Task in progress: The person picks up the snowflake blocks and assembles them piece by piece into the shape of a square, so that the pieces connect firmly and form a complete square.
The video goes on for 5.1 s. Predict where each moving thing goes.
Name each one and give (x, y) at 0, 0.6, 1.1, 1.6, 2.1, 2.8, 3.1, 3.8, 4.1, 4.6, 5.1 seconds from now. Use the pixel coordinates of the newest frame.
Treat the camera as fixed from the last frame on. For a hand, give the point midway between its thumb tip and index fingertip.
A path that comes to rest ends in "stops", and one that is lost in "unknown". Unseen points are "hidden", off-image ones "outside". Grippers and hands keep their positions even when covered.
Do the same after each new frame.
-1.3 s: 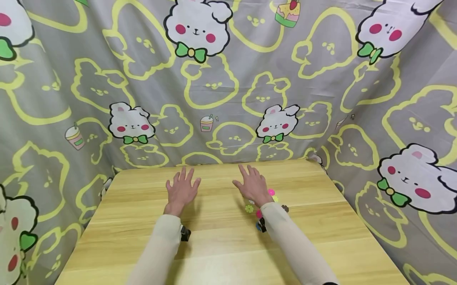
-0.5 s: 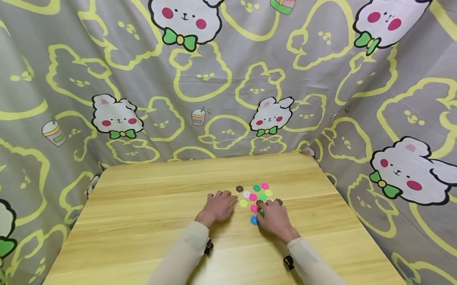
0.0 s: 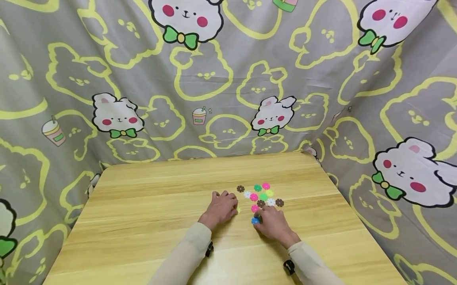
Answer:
yellow snowflake block: (238, 209) (231, 209) (220, 199) (215, 198) (216, 200) (217, 201) (217, 200) (210, 200) stops
light blue snowflake block: (255, 221) (254, 221) (239, 202) (229, 197) (224, 200) (223, 201) (223, 201) (217, 199) stops
left hand: (237, 212) (232, 212) (221, 199) (214, 197) (215, 200) (216, 200) (217, 201) (209, 200) stops
right hand: (255, 224) (252, 224) (237, 205) (229, 201) (224, 203) (223, 204) (224, 204) (242, 203) (251, 209) (263, 220) (265, 222)

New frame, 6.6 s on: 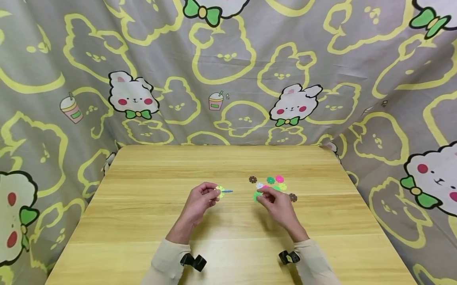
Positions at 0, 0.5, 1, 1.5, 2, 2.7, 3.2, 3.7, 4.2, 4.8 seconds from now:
light green snowflake block: (258, 196) (243, 192) (238, 192) (237, 193) (236, 195) (238, 196) (236, 196) (236, 193) (233, 191) (232, 192)
right hand: (258, 196) (243, 191) (239, 191) (237, 192) (237, 192) (237, 195) (236, 195) (239, 190) (269, 212) (283, 222)

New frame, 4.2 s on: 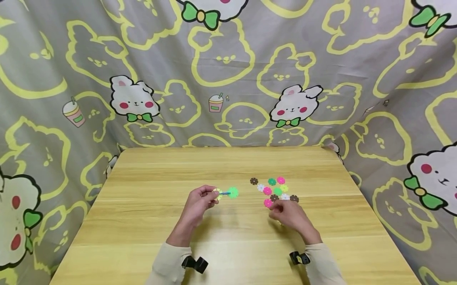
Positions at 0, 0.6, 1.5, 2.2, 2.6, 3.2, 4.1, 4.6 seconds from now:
yellow snowflake block: (282, 220) (281, 220) (271, 203) (249, 194) (244, 194) stops
left hand: (218, 193) (217, 194) (218, 195) (220, 196) (221, 196) (220, 196) (220, 196) (229, 196)
right hand: (270, 213) (284, 224) (270, 205) (250, 198) (246, 198) (246, 197) (242, 198) (241, 199)

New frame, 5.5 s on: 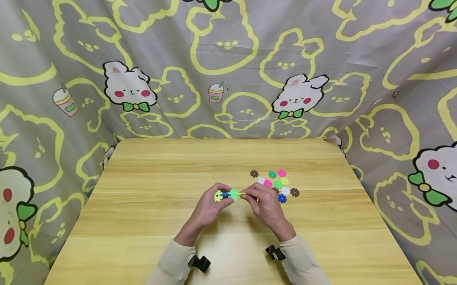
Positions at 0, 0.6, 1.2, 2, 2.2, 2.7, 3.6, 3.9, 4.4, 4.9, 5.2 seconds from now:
dark blue snowflake block: (282, 198) (282, 198) (282, 198) (282, 198) (282, 198) (281, 199) (282, 202) (279, 206) (263, 195) (251, 194) (251, 194)
right hand: (242, 197) (243, 195) (243, 195) (275, 200) (274, 199) (279, 200) (284, 203) (280, 207) (266, 195) (254, 192) (253, 192)

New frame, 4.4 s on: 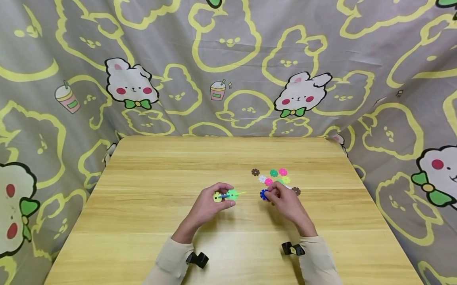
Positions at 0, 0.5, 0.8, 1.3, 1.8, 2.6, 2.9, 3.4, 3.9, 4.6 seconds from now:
yellow snowflake block: (217, 197) (218, 197) (218, 197) (219, 199) (218, 198) (219, 198) (221, 201) (224, 217) (220, 217) (216, 215)
light blue snowflake block: (225, 196) (226, 196) (226, 197) (226, 198) (224, 198) (226, 198) (228, 198) (229, 210) (223, 210) (218, 205)
light green snowflake block: (232, 195) (233, 195) (233, 196) (234, 197) (232, 196) (233, 194) (236, 194) (234, 203) (228, 202) (221, 198)
yellow snowflake block: (241, 193) (242, 194) (242, 194) (242, 196) (240, 196) (241, 194) (242, 191) (238, 196) (229, 193) (221, 189)
dark blue snowflake block: (264, 194) (252, 192) (252, 193) (250, 195) (248, 193) (248, 190) (249, 186) (242, 188) (233, 185) (223, 180)
left hand: (234, 197) (235, 197) (235, 197) (236, 199) (235, 199) (236, 197) (236, 197) (237, 189) (231, 187) (222, 183)
right hand: (267, 194) (255, 191) (254, 191) (253, 193) (249, 193) (249, 189) (251, 184) (245, 188) (252, 185) (279, 198)

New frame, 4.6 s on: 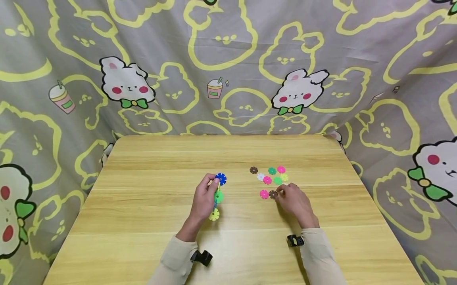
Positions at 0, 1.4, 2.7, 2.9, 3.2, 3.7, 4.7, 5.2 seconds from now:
brown snowflake block: (273, 194) (267, 188) (233, 183) (233, 183) (232, 184) (232, 185) (234, 183) (230, 180)
right hand: (278, 196) (268, 191) (232, 187) (232, 187) (232, 187) (232, 187) (234, 185) (247, 179)

